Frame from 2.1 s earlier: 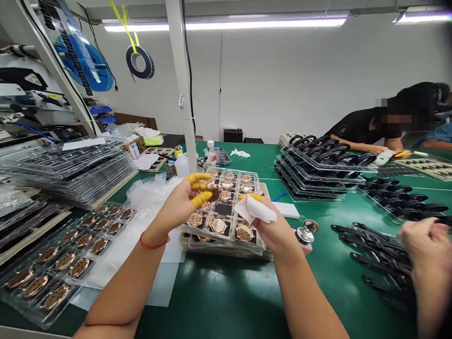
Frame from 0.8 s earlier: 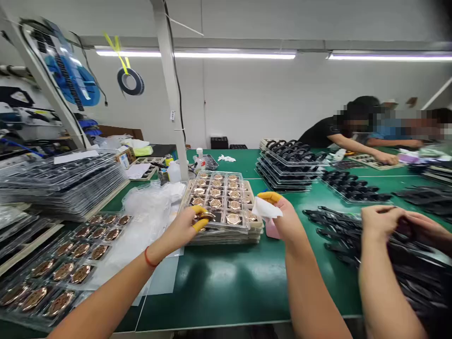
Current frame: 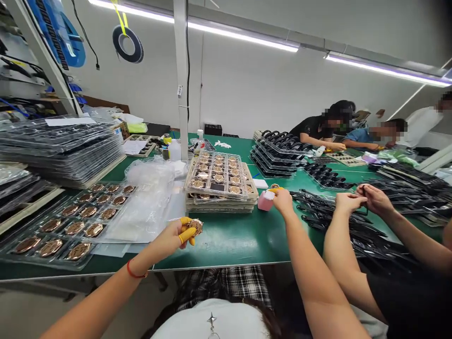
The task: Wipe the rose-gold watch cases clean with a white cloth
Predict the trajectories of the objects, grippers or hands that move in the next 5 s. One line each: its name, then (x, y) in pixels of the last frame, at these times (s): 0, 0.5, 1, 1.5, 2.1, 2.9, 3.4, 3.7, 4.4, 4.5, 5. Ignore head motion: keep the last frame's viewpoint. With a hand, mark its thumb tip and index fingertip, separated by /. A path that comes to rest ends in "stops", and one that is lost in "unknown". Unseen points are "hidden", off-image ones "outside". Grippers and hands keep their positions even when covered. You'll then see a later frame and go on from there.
white cloth: (270, 195) (233, 249) (221, 213) (223, 218) (221, 217) (226, 215) (225, 213) (224, 218) (228, 212) (226, 213) (223, 218)
rose-gold watch case: (195, 226) (213, 248) (215, 235) (217, 226) (217, 227) (216, 227) (213, 221) (213, 230) (215, 227) stops
left hand: (200, 229)/(199, 229) (214, 252)/(214, 256) (215, 224)/(213, 231) (213, 222)/(212, 227) (212, 224)/(211, 229) (214, 218)/(218, 219) (213, 219)/(214, 221) (213, 222)/(214, 225) (215, 222)/(216, 220) stops
right hand: (269, 192)/(271, 191) (225, 243)/(222, 237) (216, 212)/(215, 215) (215, 219)/(216, 217) (213, 217)/(217, 219) (219, 217)/(219, 217) (218, 213)/(216, 213) (216, 221)/(217, 220) (220, 212)/(217, 213) (220, 212)/(219, 215) (217, 218)/(216, 217)

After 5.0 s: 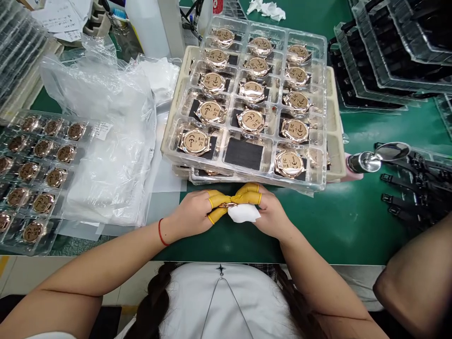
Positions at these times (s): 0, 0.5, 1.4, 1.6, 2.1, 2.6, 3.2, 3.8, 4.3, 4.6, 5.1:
white cloth: (244, 214) (246, 220) (243, 216) (240, 217) (244, 214) (239, 218) (235, 226) (249, 229) (239, 215) (241, 211) (238, 209)
rose-gold watch case: (227, 205) (223, 213) (226, 209) (225, 207) (227, 208) (224, 202) (227, 206) (228, 215) (226, 205) (227, 217) (231, 197)
left hand: (225, 209)/(230, 203) (222, 208)/(228, 204) (226, 208)/(222, 221) (226, 206)/(221, 217) (226, 208)/(221, 221) (225, 202)/(219, 215) (225, 202)/(222, 219) (231, 213)/(218, 227) (227, 218)/(223, 214) (234, 232)/(236, 202) (230, 210)/(233, 192)
right hand: (231, 213)/(229, 208) (229, 220)/(229, 218) (231, 216)/(237, 220) (228, 220)/(234, 218) (226, 228)/(231, 216) (230, 215)/(234, 222) (227, 215)/(236, 223) (235, 228)/(240, 234) (225, 220)/(230, 213) (226, 215)/(229, 211) (232, 197)/(241, 208)

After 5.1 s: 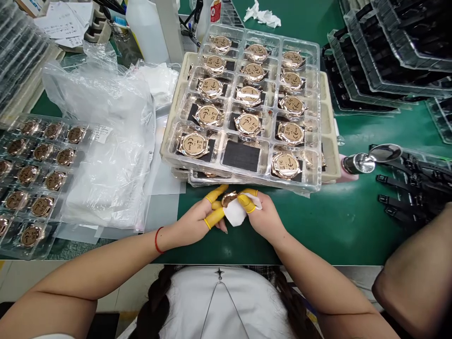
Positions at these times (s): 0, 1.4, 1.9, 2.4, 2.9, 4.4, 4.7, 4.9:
white cloth: (237, 211) (228, 217) (242, 212) (231, 219) (224, 233) (246, 232) (245, 232) (253, 224)
rose-gold watch case: (230, 199) hidden (223, 213) (224, 216) hidden (222, 213) (223, 217) (219, 216)
left hand: (229, 212)/(232, 194) (217, 215)/(209, 223) (223, 221)/(225, 221) (227, 219)/(224, 218) (219, 216)/(216, 222) (212, 216)/(218, 212) (220, 220)/(223, 212) (225, 231)/(224, 218)
right hand: (231, 199)/(240, 210) (221, 222)/(231, 221) (246, 215)/(247, 215) (231, 214)/(229, 213) (218, 226)/(231, 222) (234, 231)/(229, 219) (233, 227)/(225, 226) (241, 219)/(235, 220)

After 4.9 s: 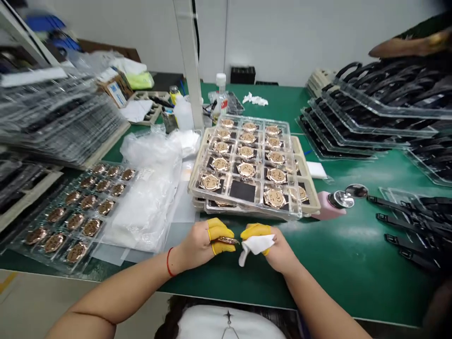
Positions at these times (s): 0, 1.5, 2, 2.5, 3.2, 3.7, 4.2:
white cloth: (256, 246) (236, 260) (238, 249) (239, 257) (308, 235) (280, 192) (295, 190)
rose-gold watch case: (228, 241) (190, 167) stops
rose-gold watch case: (275, 198) (275, 198) (275, 198) (196, 196) (259, 198) (262, 197) (264, 196)
clear plastic tray of watch cases: (246, 158) (245, 161) (236, 167) (234, 163) stops
left hand: (233, 247)/(232, 239) (278, 222)/(276, 219) (176, 207)/(192, 208) (189, 201)/(196, 196) (273, 206)/(278, 199) (263, 189)/(253, 190) (273, 197)/(283, 185)
right hand: (246, 241)/(242, 243) (234, 252)/(229, 250) (230, 246)/(232, 246) (227, 263)/(234, 256) (273, 218)/(276, 201) (263, 188)/(259, 188) (266, 181)/(263, 175)

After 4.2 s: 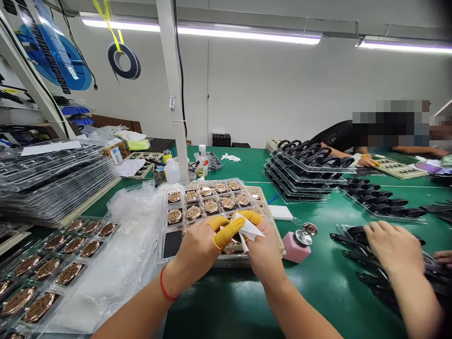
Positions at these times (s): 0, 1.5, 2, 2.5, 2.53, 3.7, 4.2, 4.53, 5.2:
white cloth: (248, 229) (255, 252) (252, 247) (242, 257) (241, 257) (258, 252) (250, 261) (257, 257) (251, 266)
rose-gold watch case: (236, 239) (228, 241) (226, 233) hidden hidden (233, 242) (235, 238) (233, 239) (231, 238)
left hand: (231, 235)/(238, 225) (233, 243)/(240, 240) (225, 235)/(231, 227) (225, 239)/(232, 236) (225, 240)/(231, 236) (232, 247)/(234, 239) (231, 240)/(236, 235) (230, 245)/(236, 239) (232, 238)/(231, 232)
right hand: (228, 223)/(227, 218) (241, 242)/(237, 236) (236, 240)/(231, 228) (221, 258)/(228, 247) (220, 258)/(227, 246) (239, 247)/(234, 245) (230, 253)/(233, 231) (236, 251)/(235, 235) (237, 252)/(232, 231)

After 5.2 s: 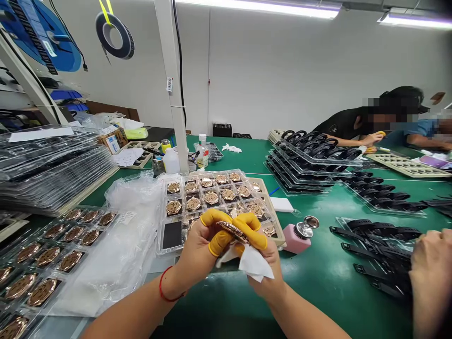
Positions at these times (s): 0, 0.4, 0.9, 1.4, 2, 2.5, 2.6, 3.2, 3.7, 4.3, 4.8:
white cloth: (254, 262) (258, 253) (254, 255) (243, 253) (246, 269) (264, 283) (262, 276) (253, 261) (235, 253) (255, 224) (242, 228)
rose-gold watch case: (232, 232) (236, 235) (231, 242) (224, 245) (225, 253) (230, 264) (229, 256) (233, 231) (234, 228) (173, 221) (173, 235)
left hand: (234, 233)/(233, 225) (236, 238)/(228, 244) (226, 231)/(228, 237) (223, 234)/(229, 236) (222, 238)/(232, 244) (234, 262)/(245, 259) (236, 258)/(244, 251) (230, 232)/(231, 226) (239, 230)/(234, 233) (174, 223)/(178, 215) (192, 222)/(193, 225)
right hand: (238, 247)/(234, 225) (239, 240)/(231, 226) (225, 249)/(234, 243) (236, 251)/(231, 242) (227, 274)/(228, 260) (245, 287)/(240, 270) (241, 272)/(236, 255) (238, 235)/(229, 242) (237, 237)/(238, 238) (253, 214)/(248, 206) (240, 220)/(235, 211)

